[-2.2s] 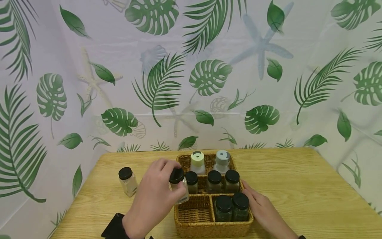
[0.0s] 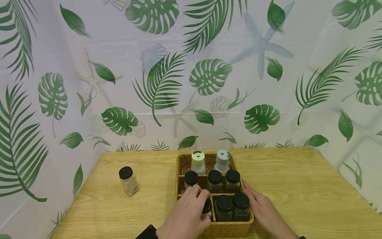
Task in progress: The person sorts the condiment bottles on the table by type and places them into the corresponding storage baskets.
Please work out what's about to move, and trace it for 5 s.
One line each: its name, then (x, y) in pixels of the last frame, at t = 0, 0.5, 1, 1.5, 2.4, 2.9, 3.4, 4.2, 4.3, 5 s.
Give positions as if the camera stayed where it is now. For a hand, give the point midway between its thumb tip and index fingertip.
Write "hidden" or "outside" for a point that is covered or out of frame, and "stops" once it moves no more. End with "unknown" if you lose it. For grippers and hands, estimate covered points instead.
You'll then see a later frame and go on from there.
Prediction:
black-lidded jar of beige powder: (129, 181) (129, 181) (129, 181) (129, 181) (129, 181) (130, 179) (132, 179) (142, 179) (145, 179) (167, 184)
left hand: (213, 199) (211, 191) (191, 180) (166, 173) (144, 166) (143, 167) (143, 167) (154, 165) (156, 164) (177, 169)

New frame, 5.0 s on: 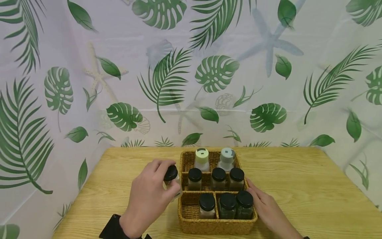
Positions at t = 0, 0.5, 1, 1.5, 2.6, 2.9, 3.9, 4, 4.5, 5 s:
black-lidded jar of beige powder: (173, 181) (186, 186) (192, 195) (193, 202) (194, 208) (192, 208) (191, 204) stops
left hand: (182, 166) (195, 173) (201, 180) (202, 189) (202, 198) (202, 194) (189, 176) (189, 175) (188, 168) (189, 161)
right hand: (247, 176) (247, 176) (247, 176) (247, 176) (247, 176) (247, 176) (246, 176) (246, 175) (244, 168) (241, 160)

